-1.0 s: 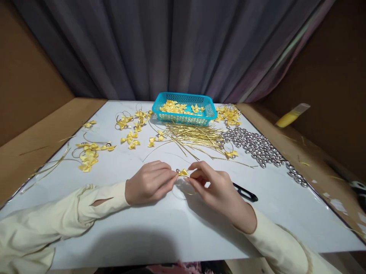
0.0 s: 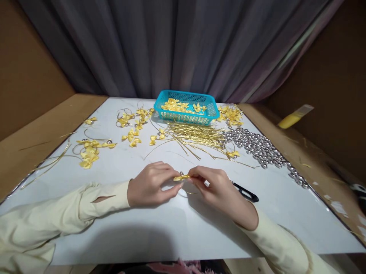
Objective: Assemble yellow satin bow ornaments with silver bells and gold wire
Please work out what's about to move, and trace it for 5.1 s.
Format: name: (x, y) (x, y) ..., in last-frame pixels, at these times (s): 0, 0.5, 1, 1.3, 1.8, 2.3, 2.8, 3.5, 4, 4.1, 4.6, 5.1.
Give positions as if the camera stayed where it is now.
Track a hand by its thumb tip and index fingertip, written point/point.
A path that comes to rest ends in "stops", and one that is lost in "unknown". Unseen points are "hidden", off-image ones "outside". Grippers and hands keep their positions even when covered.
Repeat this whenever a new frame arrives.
yellow satin bow ornament with silver bell and gold loop: (182, 177) (182, 178) (181, 177) (180, 183) (180, 185) stops
left hand: (181, 184)/(182, 179) (179, 182)/(181, 179) (179, 181)/(180, 185) (181, 183)/(179, 190) (180, 185)/(177, 193) (179, 185)/(178, 193) (180, 184)/(180, 192) stops
right hand: (192, 178)/(189, 182) (191, 178)/(188, 183) (193, 177)/(187, 176) (192, 181)/(182, 183) (192, 183)/(182, 186) (192, 181)/(184, 185) (188, 182)/(182, 186) (187, 182)/(181, 185) (182, 186)/(182, 187) (182, 187)/(181, 187) (183, 187)/(181, 188) (185, 183)/(185, 188)

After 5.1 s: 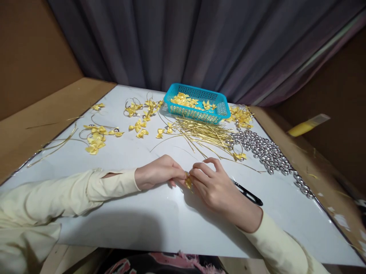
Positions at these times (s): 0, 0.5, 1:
left hand: (186, 177)/(186, 185) (184, 179)/(185, 187) (191, 183)/(188, 190)
right hand: (192, 180)/(190, 184) (193, 180)/(190, 184) (198, 184)/(196, 182)

